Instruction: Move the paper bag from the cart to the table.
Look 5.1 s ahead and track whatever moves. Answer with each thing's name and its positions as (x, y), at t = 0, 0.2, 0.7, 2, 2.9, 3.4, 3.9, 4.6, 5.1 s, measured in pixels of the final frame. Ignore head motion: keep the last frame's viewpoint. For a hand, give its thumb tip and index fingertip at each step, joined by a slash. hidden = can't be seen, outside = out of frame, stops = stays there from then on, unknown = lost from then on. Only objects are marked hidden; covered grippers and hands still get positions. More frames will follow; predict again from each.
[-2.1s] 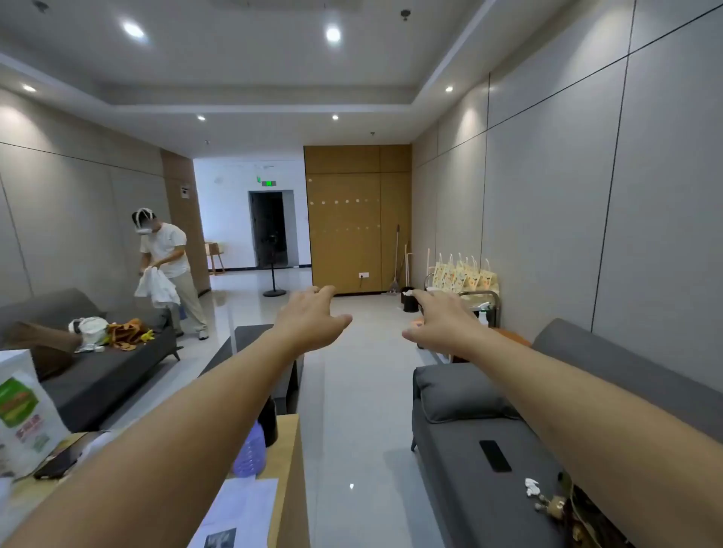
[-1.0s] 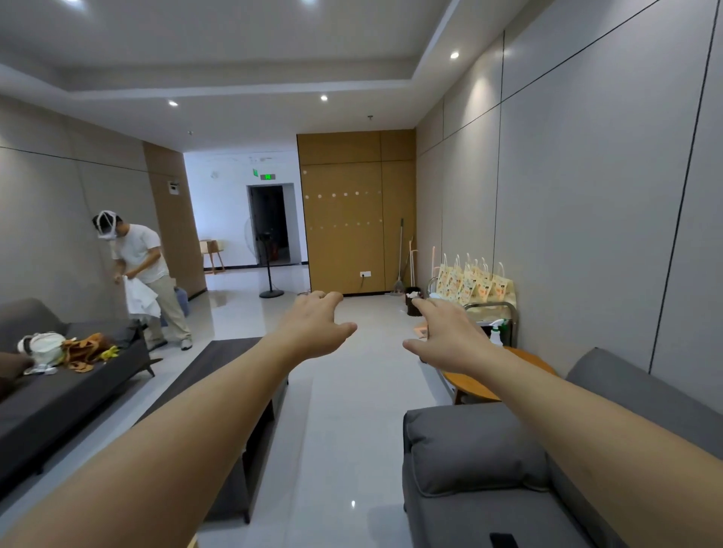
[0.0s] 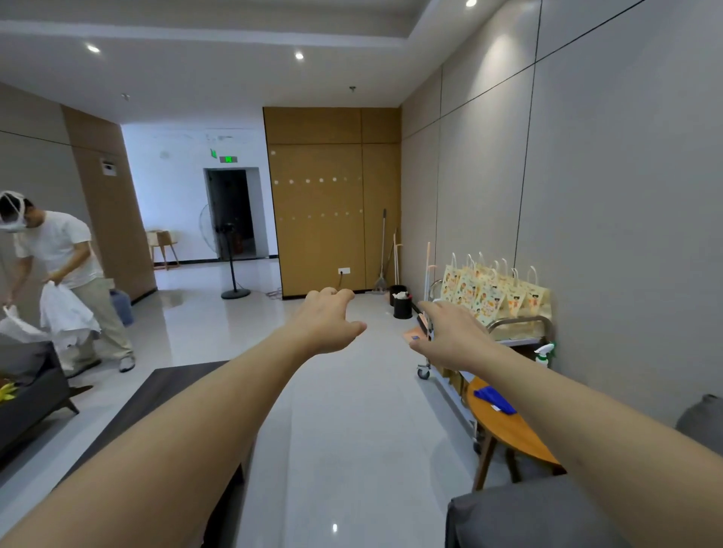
yellow cartoon paper bag: (451, 284) (451, 284) (451, 284) (451, 284) (451, 284) (451, 284) (447, 280) (414, 274) (369, 280)
left hand: (364, 320)/(351, 293) (367, 294)/(357, 272) (378, 266)/(372, 253) (399, 247)/(399, 240) (427, 244)/(430, 239) (438, 247)/(443, 243) (446, 250)/(452, 248) (418, 253)/(426, 255) (370, 263)/(371, 263)
right hand: (408, 338)/(419, 303) (402, 308)/(409, 282) (406, 275)/(414, 258) (411, 255)/(418, 248) (435, 250)/(444, 247) (444, 252)/(454, 251) (447, 254)/(448, 254) (425, 245)/(419, 247) (376, 249)/(369, 249)

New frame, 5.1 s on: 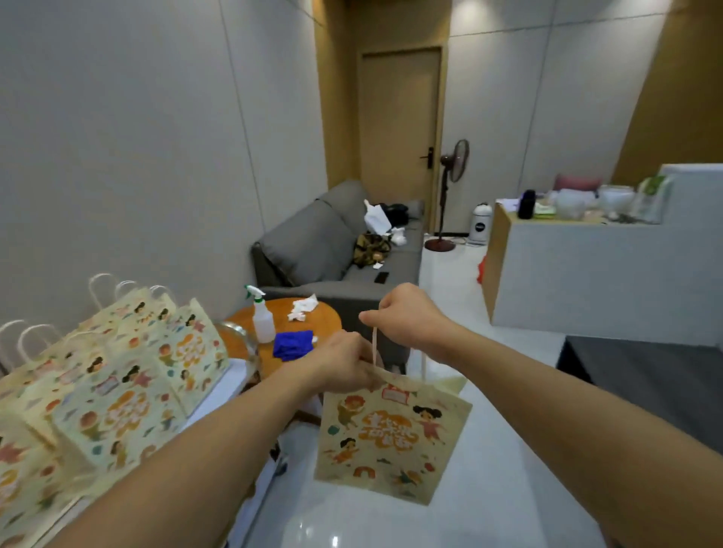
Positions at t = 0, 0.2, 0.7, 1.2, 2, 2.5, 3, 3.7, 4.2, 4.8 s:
yellow cartoon paper bag: (387, 434) (494, 435) outside outside outside outside outside stops
left hand: (383, 379)/(380, 380) (523, 362)/(504, 380) outside outside outside outside outside (652, 292)/(636, 280) (391, 292)/(376, 284) (154, 338)/(124, 338)
right hand: (364, 316)/(386, 329) (485, 309)/(510, 326) outside outside outside outside outside (688, 298)/(682, 278) (412, 285)/(400, 269) (184, 331)/(165, 319)

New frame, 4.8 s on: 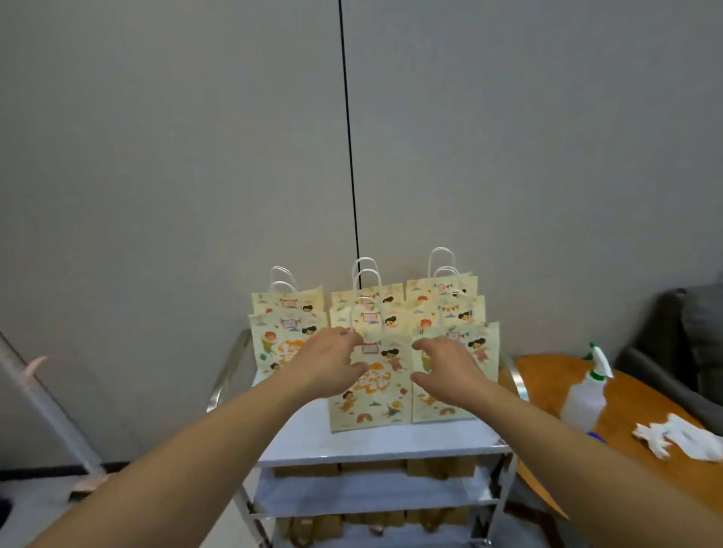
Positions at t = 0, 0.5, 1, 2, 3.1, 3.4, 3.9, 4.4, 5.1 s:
yellow cartoon paper bag: (371, 383) (371, 383) (370, 380) outside hidden hidden hidden hidden hidden
left hand: (370, 360)/(362, 336) (377, 311)/(369, 287) (377, 303)/(375, 310) (544, 546)/(535, 531) unknown
right hand: (411, 371)/(414, 341) (400, 340)/(402, 327) (387, 333)/(385, 335) (486, 510)/outside unknown

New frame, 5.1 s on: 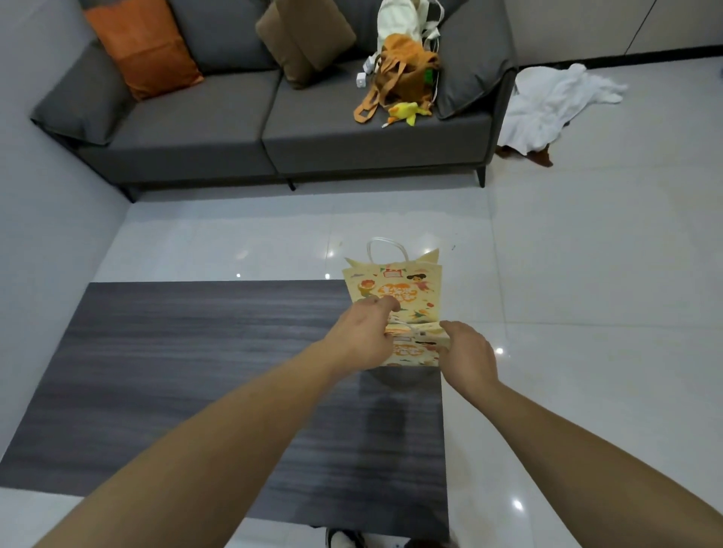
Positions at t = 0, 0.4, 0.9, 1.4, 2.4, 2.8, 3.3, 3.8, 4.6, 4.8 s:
left hand: (386, 332)/(396, 303) (366, 352)/(360, 314) (125, 498)/(112, 437) unknown
right hand: (436, 347)/(439, 325) (427, 362)/(431, 332) (229, 437)/(235, 386) outside unknown

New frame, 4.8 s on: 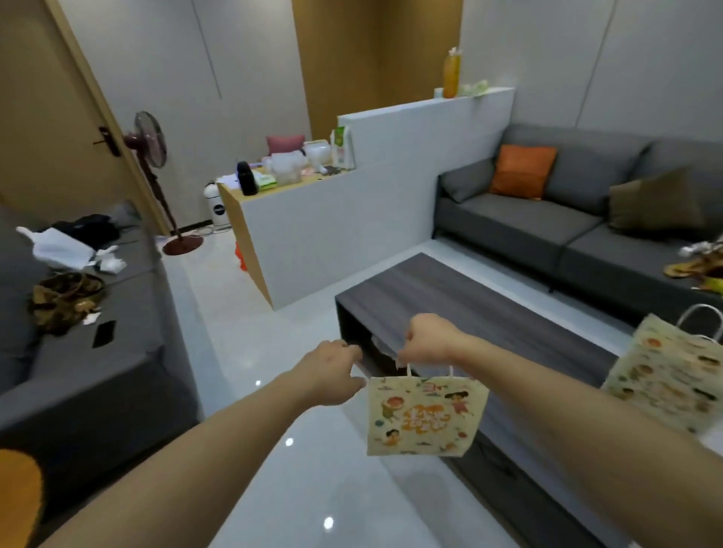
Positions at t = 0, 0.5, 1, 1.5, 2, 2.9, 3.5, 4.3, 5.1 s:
yellow cartoon paper bag: (425, 417) (548, 426) (602, 409) (635, 408) (646, 413) hidden hidden hidden hidden
left hand: (367, 376)/(361, 354) (508, 332)/(511, 316) (559, 322)/(566, 313) (593, 321)/(592, 313) (609, 333)/(602, 325) (368, 306)/(357, 294) outside unknown
right hand: (407, 358)/(418, 351) (545, 345)/(567, 351) (628, 338)/(635, 346) (663, 345)/(670, 352) (684, 352)/(687, 354) (401, 303)/(397, 293) outside outside outside

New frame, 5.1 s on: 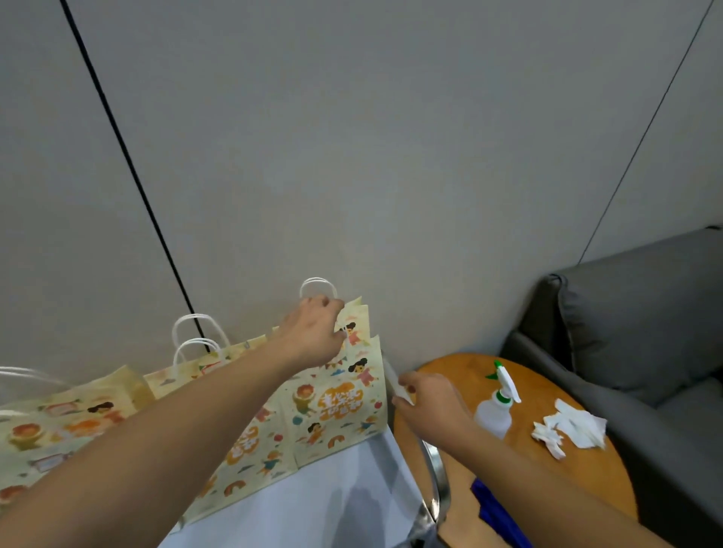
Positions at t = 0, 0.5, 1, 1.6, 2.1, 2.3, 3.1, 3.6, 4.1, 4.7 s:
yellow cartoon paper bag: (336, 401) (343, 404) (404, 518) outside hidden hidden hidden hidden hidden hidden
left hand: (345, 328)/(340, 306) (368, 318)/(359, 332) (479, 409)/(457, 434) unknown
right hand: (394, 390)/(399, 384) (401, 399)/(409, 385) (465, 496)/(482, 453) outside unknown

